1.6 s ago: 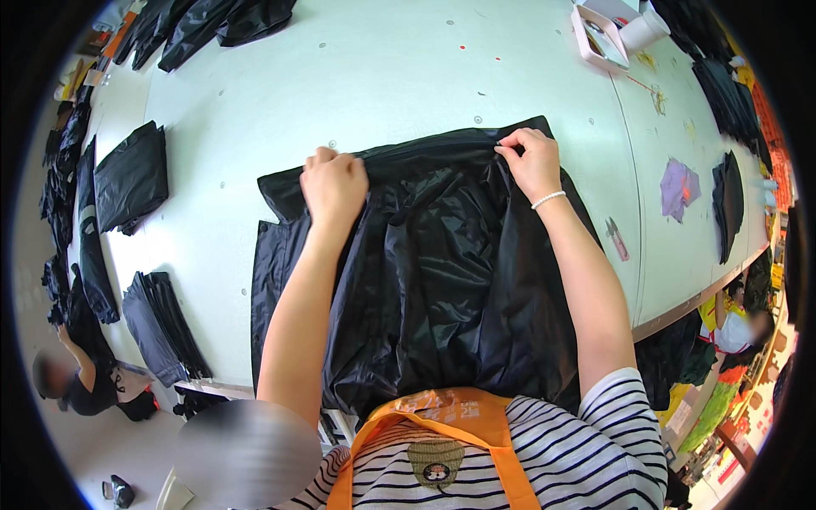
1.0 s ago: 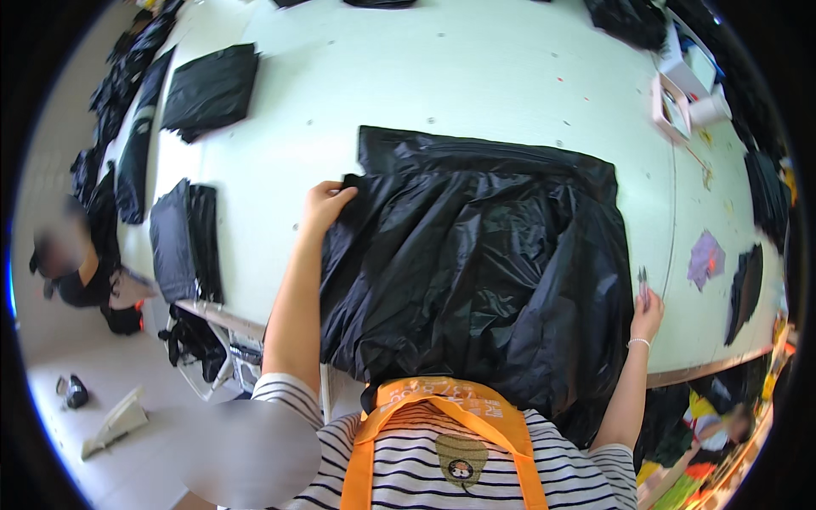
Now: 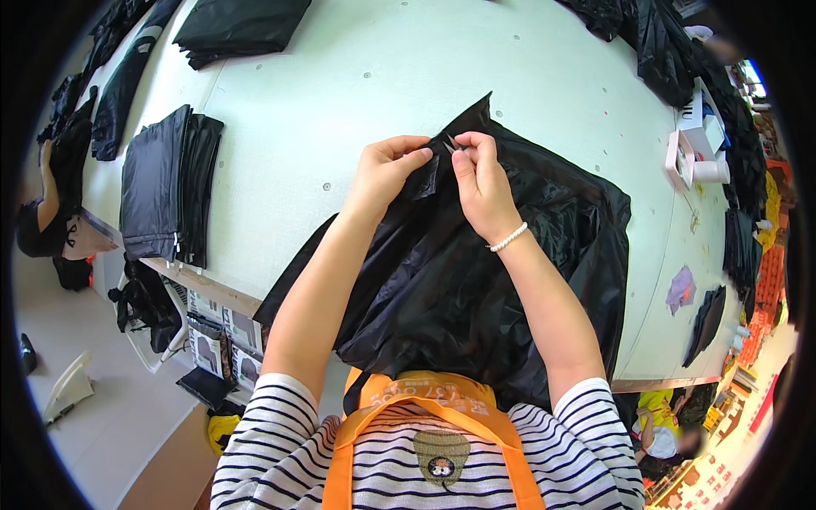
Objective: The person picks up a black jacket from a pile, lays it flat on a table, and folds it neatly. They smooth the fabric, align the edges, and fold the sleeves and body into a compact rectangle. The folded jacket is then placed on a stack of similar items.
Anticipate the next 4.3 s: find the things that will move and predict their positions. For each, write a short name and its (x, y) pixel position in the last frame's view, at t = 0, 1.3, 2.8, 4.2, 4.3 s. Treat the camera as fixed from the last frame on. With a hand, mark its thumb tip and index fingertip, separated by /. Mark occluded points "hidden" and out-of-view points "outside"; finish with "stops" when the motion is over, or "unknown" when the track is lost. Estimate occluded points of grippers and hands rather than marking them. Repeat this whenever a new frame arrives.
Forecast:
black jacket: (472, 261) (464, 260) (492, 260) (597, 278) (597, 280)
pink thread snips: (455, 147) (477, 126) (520, 154) (678, 237) (678, 236)
left hand: (428, 154)/(428, 145) (440, 154)/(439, 148) (432, 149)/(422, 143) (641, 205)/(633, 212) (639, 206)/(632, 213)
right hand: (453, 152)/(460, 146) (468, 145)/(480, 146) (495, 168)/(513, 163) (648, 225)/(653, 224) (647, 226)/(654, 224)

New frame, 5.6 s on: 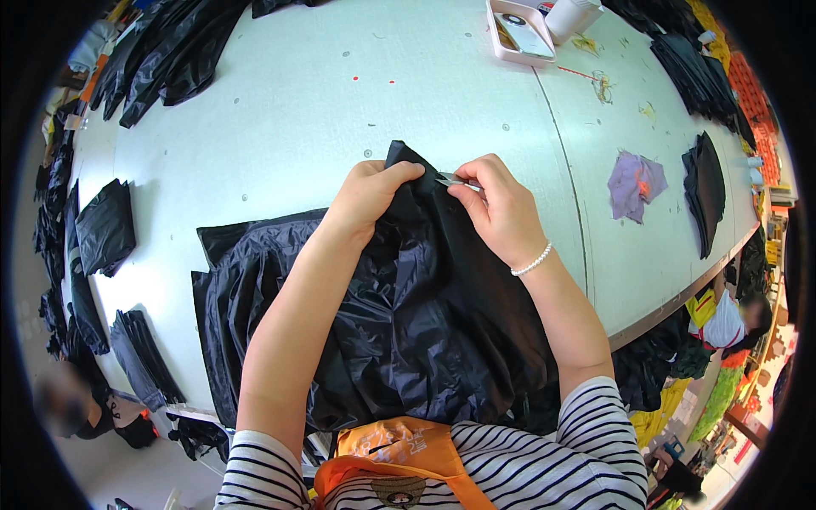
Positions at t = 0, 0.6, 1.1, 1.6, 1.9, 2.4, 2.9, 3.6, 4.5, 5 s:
black jacket: (395, 306) (394, 308) (394, 314) (398, 311) (397, 311) (397, 316) (289, 418) outside (284, 462) (313, 317)
pink thread snips: (460, 182) (475, 190) (458, 171) (456, 210) (438, 199) (455, 203) hidden hidden hidden hidden
left hand: (415, 169)/(416, 182) (435, 196)/(425, 190) (421, 208)/(415, 201) (417, 208)/(410, 199) (418, 208)/(409, 199) (415, 205)/(400, 190) (331, 427)/(341, 394) outside unknown
right hand: (451, 189)/(466, 178) (451, 196)/(451, 187) (437, 182)/(436, 192) (460, 198)/(454, 213) (447, 193)/(443, 214) (443, 211)/(434, 208) (356, 430)/(326, 405) (434, 478)/(427, 483) unknown

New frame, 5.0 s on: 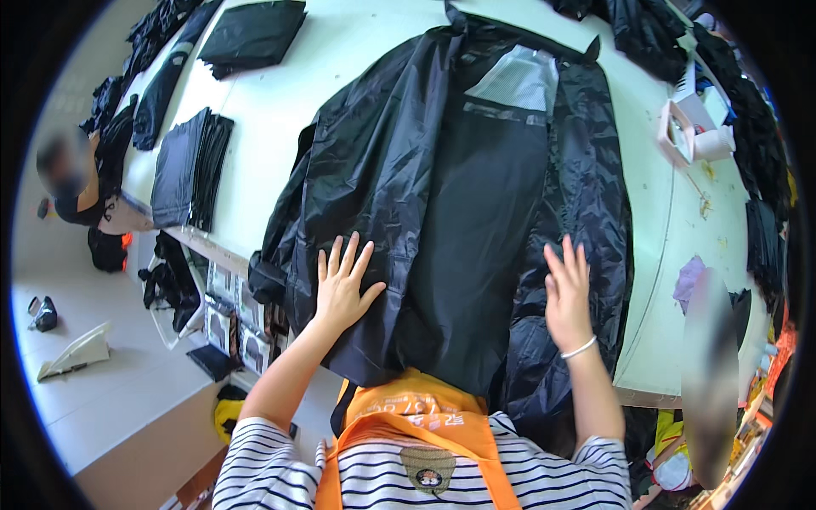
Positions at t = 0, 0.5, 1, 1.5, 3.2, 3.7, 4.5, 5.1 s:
black jacket: (465, 210) (463, 205) (463, 216) (447, 261) (438, 224) (367, 204) (353, 215) (340, 211)
pink thread snips: hidden hidden (437, 263) (450, 353) (503, 335) (308, 232) (296, 260) (284, 248)
left hand: (382, 280)/(370, 237) (368, 204)/(352, 175) (380, 336)/(384, 332) (386, 340)/(393, 367) (295, 233)/(293, 206) (246, 203)/(262, 209) (263, 223)/(267, 219) (250, 226)/(271, 198)
right hand: (552, 272)/(549, 242) (560, 215)/(559, 203) (433, 269)/(438, 268) (434, 340)/(438, 355) (487, 328)/(501, 313) (289, 225)/(303, 210) (282, 253)/(288, 240) (267, 242)/(274, 237)

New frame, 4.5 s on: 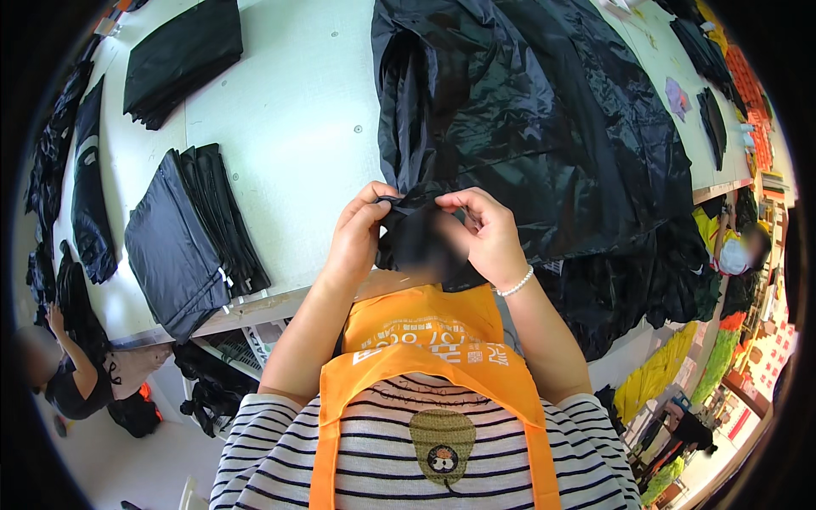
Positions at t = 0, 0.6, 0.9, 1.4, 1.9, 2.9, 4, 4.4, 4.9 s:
black jacket: (529, 127) (525, 125) (530, 124) (524, 118) (521, 125) (511, 135) (511, 130) (511, 142) (511, 158)
pink thread snips: (469, 217) (453, 210) (449, 219) (454, 199) (440, 211) (408, 209) (432, 206) (411, 187) (371, 227)
left hand: (388, 208)/(394, 198) (379, 219)/(384, 172) (382, 223)/(391, 169) (383, 213)/(405, 199) (398, 213)/(394, 211) (375, 192)/(371, 197) (324, 220)/(324, 223) (311, 366)/(310, 368) (326, 262)/(322, 263)
right hand: (440, 224)/(442, 204) (420, 221)/(425, 210) (436, 216)/(439, 211) (427, 192)/(432, 193) (417, 222)/(415, 215) (405, 219)/(415, 206) (406, 226)/(408, 199) (389, 204)/(392, 201) (355, 239)/(342, 214)

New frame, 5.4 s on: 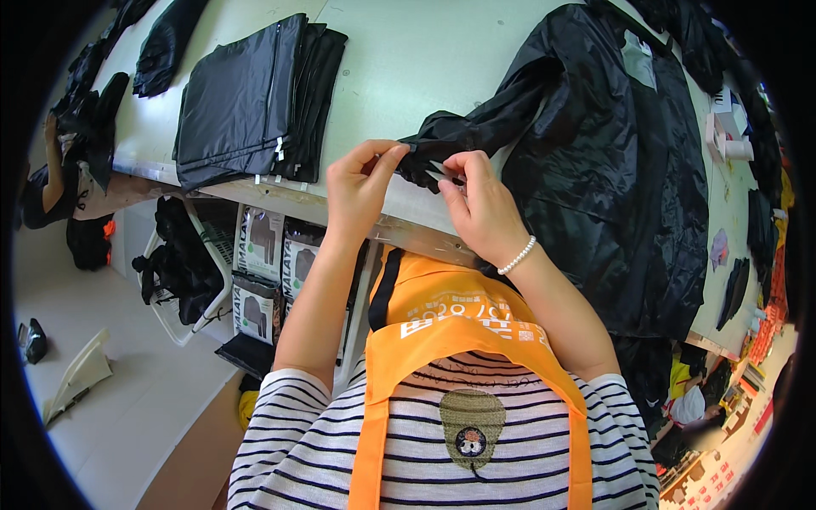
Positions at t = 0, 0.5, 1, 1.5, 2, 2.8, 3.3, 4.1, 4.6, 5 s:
black jacket: (606, 178) (589, 154) (573, 162) (603, 164) (604, 174) (618, 183) (611, 177) (614, 178) (619, 186) (628, 194)
pink thread snips: (445, 175) (431, 133) (423, 132) (506, 153) (475, 130) (523, 186) (544, 166) (532, 174) (559, 201) (581, 224)
left hand: (399, 151)/(402, 149) (403, 123)/(418, 123) (400, 124)/(414, 126) (357, 320)/(358, 313) (337, 257)/(330, 243) (491, 153)/(496, 166) (491, 142)/(494, 156) (499, 145)/(501, 164) (496, 119)/(512, 126) (446, 100)/(446, 93)
right hand: (441, 186)/(452, 166) (437, 147)/(442, 131) (429, 142)/(436, 135) (485, 148)/(494, 134) (453, 134)/(455, 130) (512, 176)/(520, 170) (529, 164)/(539, 157) (520, 179)/(536, 166) (524, 177)/(543, 177) (484, 190)/(506, 191)

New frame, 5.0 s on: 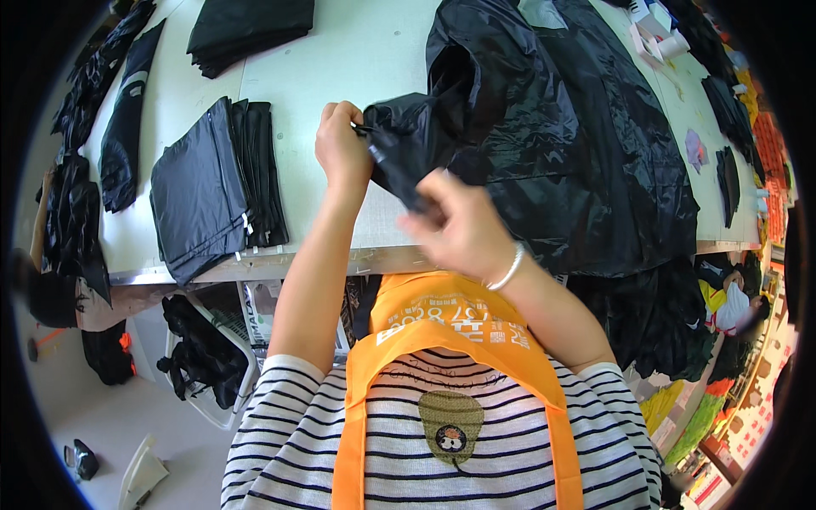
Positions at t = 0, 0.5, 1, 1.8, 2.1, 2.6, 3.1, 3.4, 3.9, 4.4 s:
black jacket: (561, 140) (581, 144) (607, 162) (621, 156) (611, 150) stops
pink thread snips: (520, 189) (556, 208) (623, 214) (615, 208) (597, 204) (577, 211) (566, 209) (566, 205) (565, 204) (587, 217)
left hand: (367, 129)/(364, 122) (388, 169)/(376, 169) (458, 213)/(451, 207) (510, 172)/(518, 182) (508, 168)/(516, 169) (519, 177)/(521, 159) (516, 180)/(519, 161) (517, 178)/(520, 158) (516, 177)/(519, 158) (521, 194)/(520, 172)
right hand: (418, 196)/(440, 188) (511, 221)/(530, 205) (590, 191)/(608, 209) (583, 200)/(585, 181) (569, 209)/(599, 174) (564, 218)/(579, 196) (559, 220)/(567, 202) (559, 218)/(567, 199) stops

